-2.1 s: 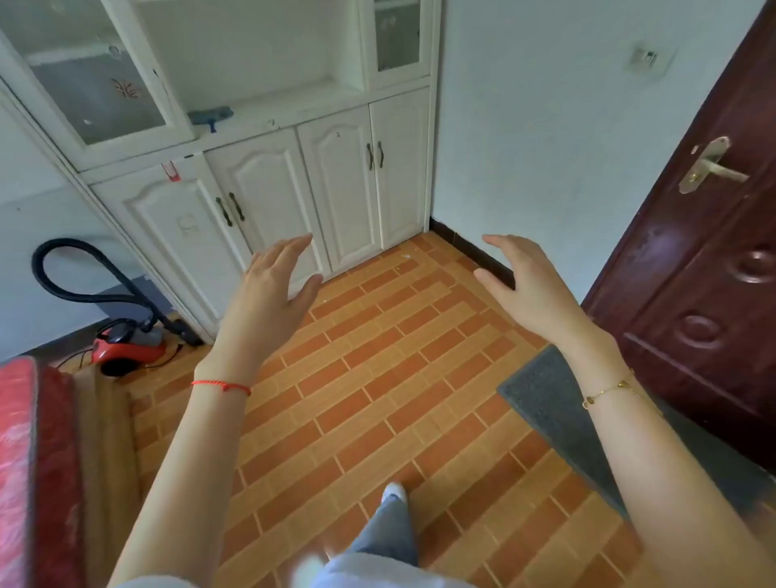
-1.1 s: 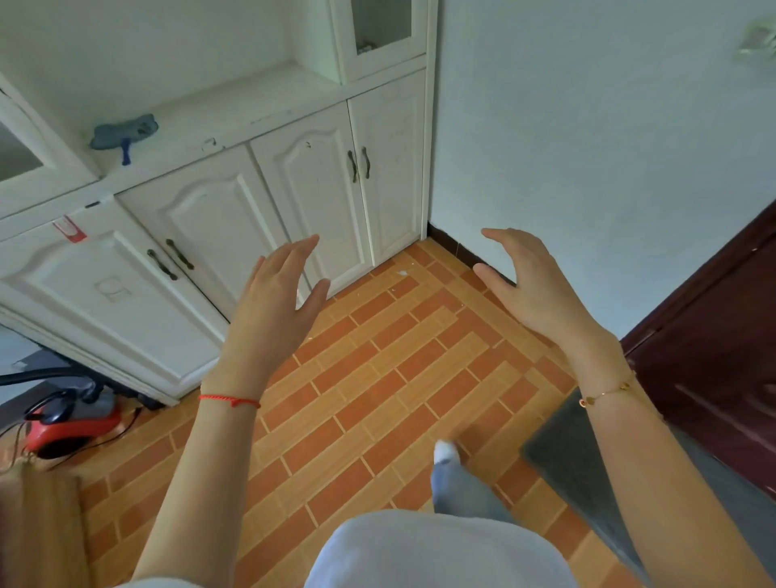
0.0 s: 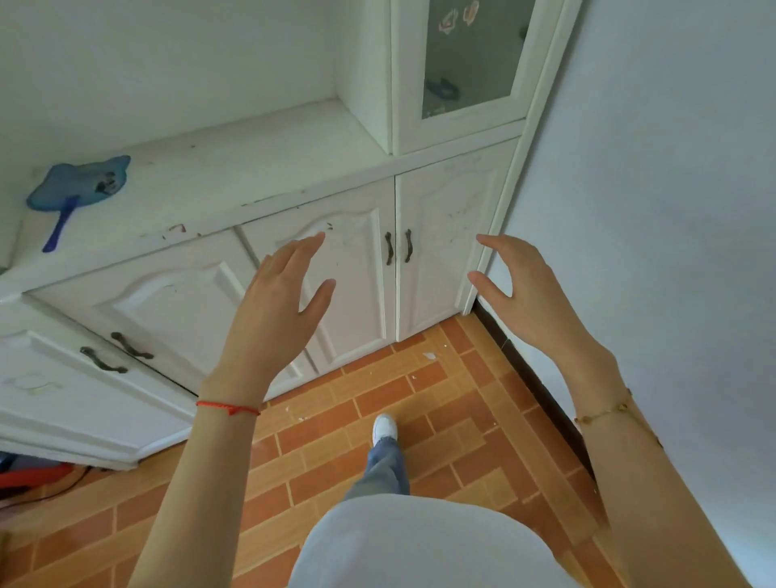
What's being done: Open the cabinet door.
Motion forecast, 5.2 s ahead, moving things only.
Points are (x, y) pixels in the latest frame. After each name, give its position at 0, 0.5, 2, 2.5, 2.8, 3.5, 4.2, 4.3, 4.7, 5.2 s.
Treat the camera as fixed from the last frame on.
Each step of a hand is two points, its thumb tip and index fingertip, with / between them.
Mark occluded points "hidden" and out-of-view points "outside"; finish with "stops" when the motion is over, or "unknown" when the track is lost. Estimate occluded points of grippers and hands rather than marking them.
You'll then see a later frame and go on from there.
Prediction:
white cabinet door with glass panel: (470, 67) (470, 67) (470, 67) outside outside outside outside outside outside outside
left hand: (329, 281)/(319, 236) (329, 161)/(322, 129) outside outside outside outside outside outside outside outside
right hand: (473, 271)/(480, 234) (428, 165)/(433, 139) outside outside outside outside outside outside outside outside

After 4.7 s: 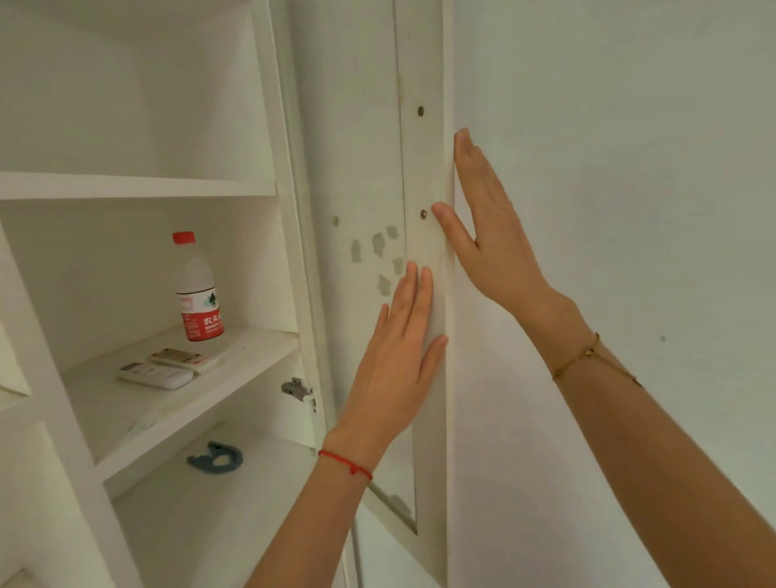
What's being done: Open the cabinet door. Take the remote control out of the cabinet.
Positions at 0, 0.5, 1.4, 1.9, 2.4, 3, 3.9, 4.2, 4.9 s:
white cabinet door with glass panel: (367, 218) (384, 212) (378, 216) (376, 235) stops
white remote with display screen: (154, 376) (154, 376) (154, 376) (154, 376) (154, 376) (154, 364) (154, 363) (175, 380) (308, 560)
white remote with colorful buttons: (184, 360) (184, 360) (184, 360) (184, 360) (184, 360) (180, 354) (177, 350) (191, 366) (298, 520)
left hand: (444, 331)/(425, 272) (484, 306)/(468, 258) (476, 301)/(458, 256) (363, 347)/(331, 301) (218, 369)/(175, 333) (163, 357)/(132, 385) (174, 374)/(162, 373) (196, 394)/(174, 388) (346, 562)/(302, 566)
right hand: (440, 200)/(466, 141) (487, 199)/(503, 153) (490, 197)/(499, 157) (379, 267)/(370, 229) (229, 323)/(220, 298) (185, 350)/(214, 353) (188, 359)/(183, 358) (217, 377)/(206, 370) (341, 524)/(319, 510)

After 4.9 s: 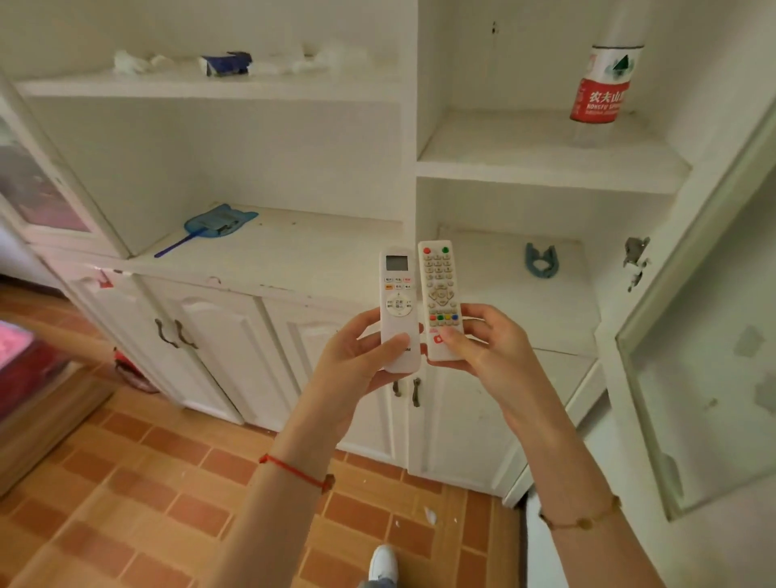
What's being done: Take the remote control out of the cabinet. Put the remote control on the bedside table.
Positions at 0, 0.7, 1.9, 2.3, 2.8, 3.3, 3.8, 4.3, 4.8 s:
white remote with display screen: (399, 309) (282, 422) outside outside outside outside hidden hidden hidden
white remote with colorful buttons: (441, 299) (324, 407) outside outside outside outside hidden hidden hidden
left hand: (405, 339)/(400, 310) (292, 460)/(292, 424) outside outside outside outside unknown
right hand: (440, 328)/(447, 307) (325, 440)/(331, 413) outside outside outside outside unknown

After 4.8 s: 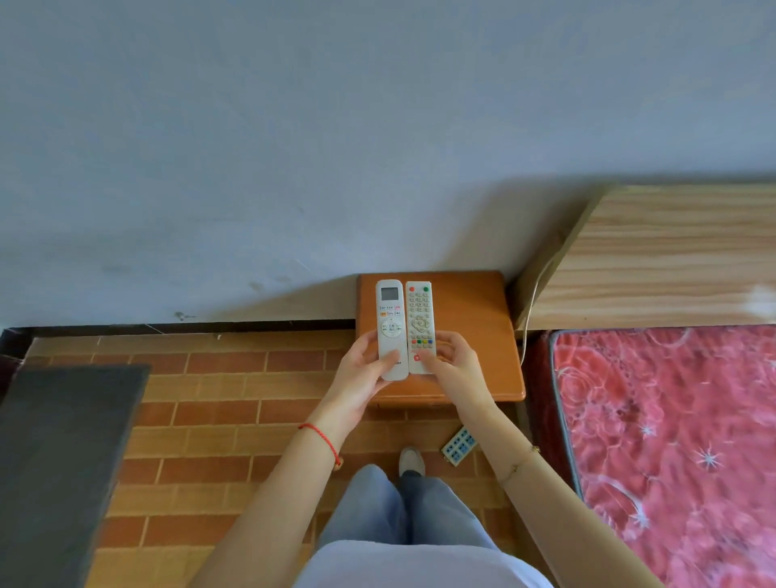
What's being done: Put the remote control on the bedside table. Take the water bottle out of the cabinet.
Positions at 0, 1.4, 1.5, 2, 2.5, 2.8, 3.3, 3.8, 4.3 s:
white remote with colorful buttons: (421, 326) (399, 328) stops
left hand: (401, 354)/(388, 330) (388, 343)/(377, 335) (389, 343)/(378, 336) (388, 347)/(378, 338) (378, 344)/(370, 335) (359, 334)/(352, 321) (320, 360)/(315, 340) (234, 427)/(220, 399) outside
right hand: (417, 349)/(429, 332) (402, 343)/(406, 336) (401, 346)/(407, 339) (400, 346)/(407, 342) (408, 340)/(417, 328) (413, 332)/(422, 314) (410, 337)/(418, 311) (354, 359)/(356, 327) (149, 482)/(142, 449)

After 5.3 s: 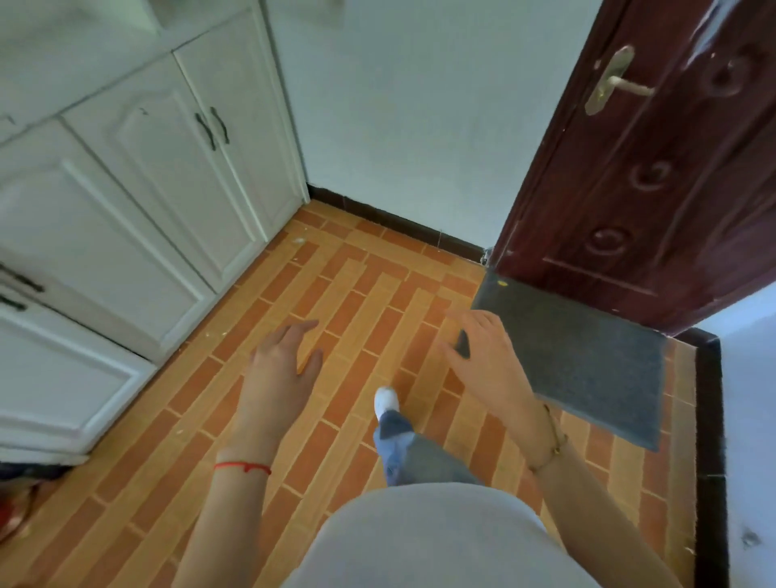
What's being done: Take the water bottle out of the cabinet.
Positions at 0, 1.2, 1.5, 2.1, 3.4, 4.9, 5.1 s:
left hand: (320, 350)/(316, 324) (152, 74)/(149, 62) (160, 43)/(159, 33) outside outside outside outside
right hand: (439, 339)/(448, 311) (219, 67)/(225, 59) (217, 42)/(224, 38) outside outside outside outside

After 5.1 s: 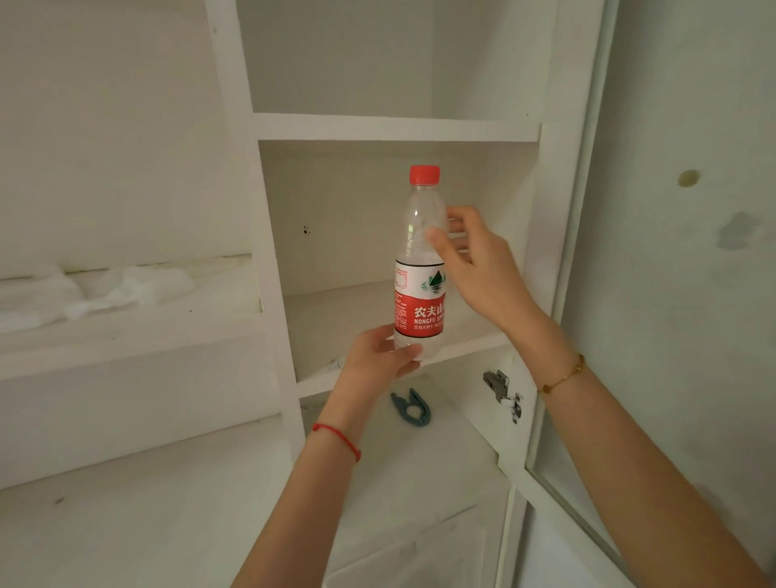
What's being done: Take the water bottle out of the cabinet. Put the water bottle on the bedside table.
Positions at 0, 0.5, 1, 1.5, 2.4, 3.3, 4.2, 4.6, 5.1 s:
water bottle with red cap and label: (421, 262) (384, 331) (344, 427) outside hidden hidden hidden hidden hidden
left hand: (417, 351)/(410, 332) (371, 442)/(377, 412) (324, 570)/(330, 523) outside unknown
right hand: (429, 228)/(439, 214) (379, 313)/(393, 285) (328, 431)/(340, 392) outside/(263, 584) unknown

